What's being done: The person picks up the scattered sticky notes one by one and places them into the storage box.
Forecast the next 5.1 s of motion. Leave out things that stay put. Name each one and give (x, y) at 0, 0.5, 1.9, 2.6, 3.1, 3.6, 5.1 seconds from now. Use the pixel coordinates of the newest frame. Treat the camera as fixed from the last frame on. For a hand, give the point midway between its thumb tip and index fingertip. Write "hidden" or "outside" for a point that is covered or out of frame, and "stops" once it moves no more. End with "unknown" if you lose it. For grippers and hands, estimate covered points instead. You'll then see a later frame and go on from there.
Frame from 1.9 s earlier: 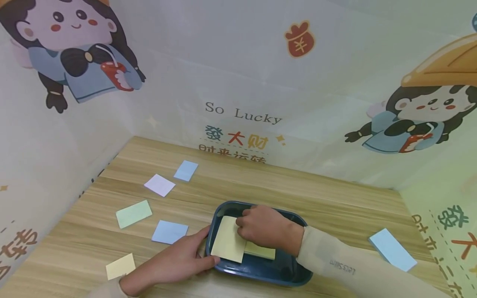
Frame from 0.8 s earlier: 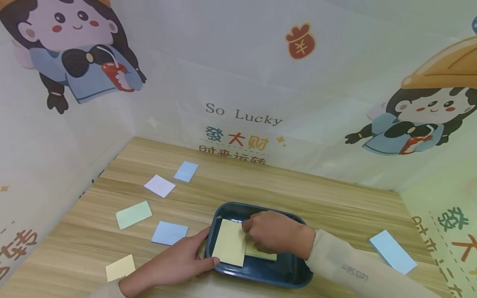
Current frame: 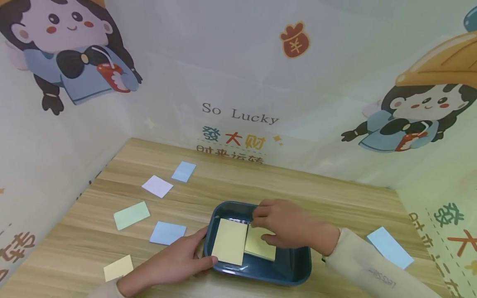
large blue sticky note pad: (390, 248) hidden (389, 250) (383, 248) (374, 242) (362, 236) (337, 223)
right hand: (251, 225) (304, 213) (360, 231) (359, 234) (358, 238) (346, 233) (323, 222)

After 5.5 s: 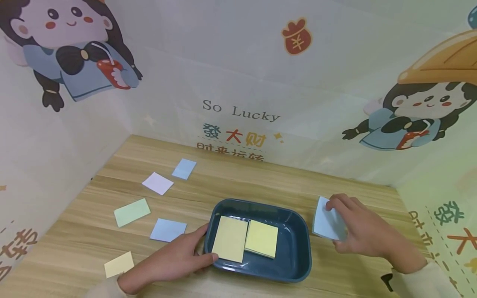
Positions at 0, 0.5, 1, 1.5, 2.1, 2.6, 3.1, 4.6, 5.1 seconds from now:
large blue sticky note pad: (330, 220) (306, 221) (278, 224) (252, 230) (231, 238) (224, 237) (225, 237) (231, 239) (231, 239)
small yellow sticky note pad: (119, 265) (119, 265) (119, 265) (119, 265) (119, 265) (119, 265) (119, 265) (119, 265) (130, 268)
left hand: (215, 231) (215, 231) (215, 231) (215, 233) (216, 233) (216, 233) (216, 233) (198, 238) (147, 252)
right hand: (317, 219) (295, 220) (270, 223) (249, 230) (229, 235) (224, 235) (223, 236) (291, 221) (291, 220)

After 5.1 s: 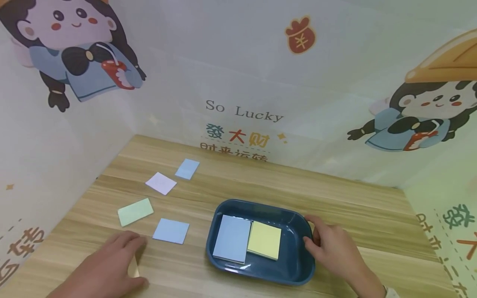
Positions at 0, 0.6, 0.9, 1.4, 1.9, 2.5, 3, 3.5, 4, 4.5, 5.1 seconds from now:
small yellow sticky note pad: (133, 267) (125, 268) (133, 263) (149, 252) (156, 250) (171, 243) (202, 229) (238, 229) (269, 235) (285, 239) (290, 251)
small blue sticky note pad: (171, 231) (171, 231) (171, 231) (176, 229) (184, 226) (191, 226) (191, 224) (191, 221) stops
left hand: (150, 252) (131, 260) (135, 256) (152, 246) (161, 243) (173, 235) (202, 220) (236, 220) (263, 226) (277, 228) (280, 241)

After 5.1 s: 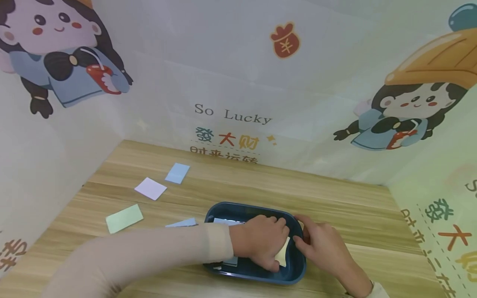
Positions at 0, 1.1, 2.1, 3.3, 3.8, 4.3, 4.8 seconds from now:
small blue sticky note pad: (182, 223) (182, 223) (182, 223) (185, 229) (185, 228) (185, 225) (189, 208)
left hand: (272, 242) (267, 240) (268, 236) (188, 221) (182, 224) (183, 222) (186, 207)

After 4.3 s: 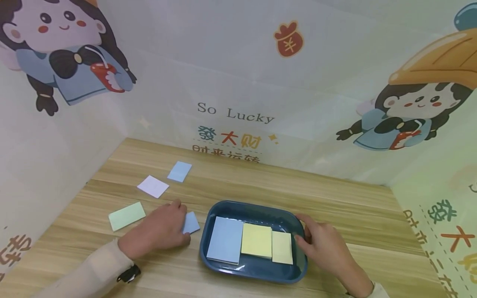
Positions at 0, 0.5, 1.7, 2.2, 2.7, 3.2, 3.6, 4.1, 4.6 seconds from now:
small blue sticky note pad: (187, 223) (191, 206) (254, 222) (272, 234) (275, 241) (285, 239) (287, 247) (290, 257) (288, 259)
left hand: (185, 220) (188, 205) (244, 219) (257, 231) (261, 241) (269, 236) (277, 234) (278, 241) (278, 244)

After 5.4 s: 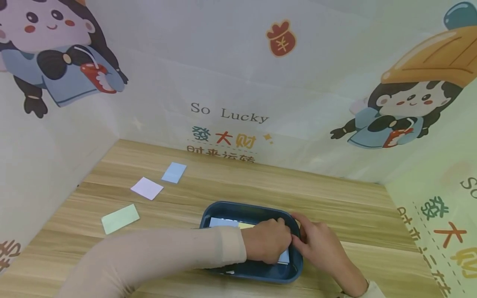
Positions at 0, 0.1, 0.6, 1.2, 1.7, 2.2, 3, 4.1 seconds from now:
small blue sticky note pad: (283, 255) (283, 255) (278, 247) stops
green sticky note pad: (120, 219) (120, 219) (120, 219) (120, 219) (120, 219) (124, 217) (127, 218) (135, 224)
left hand: (271, 240) (271, 240) (266, 227) (226, 211) (172, 208) (130, 212) (130, 213) (135, 218)

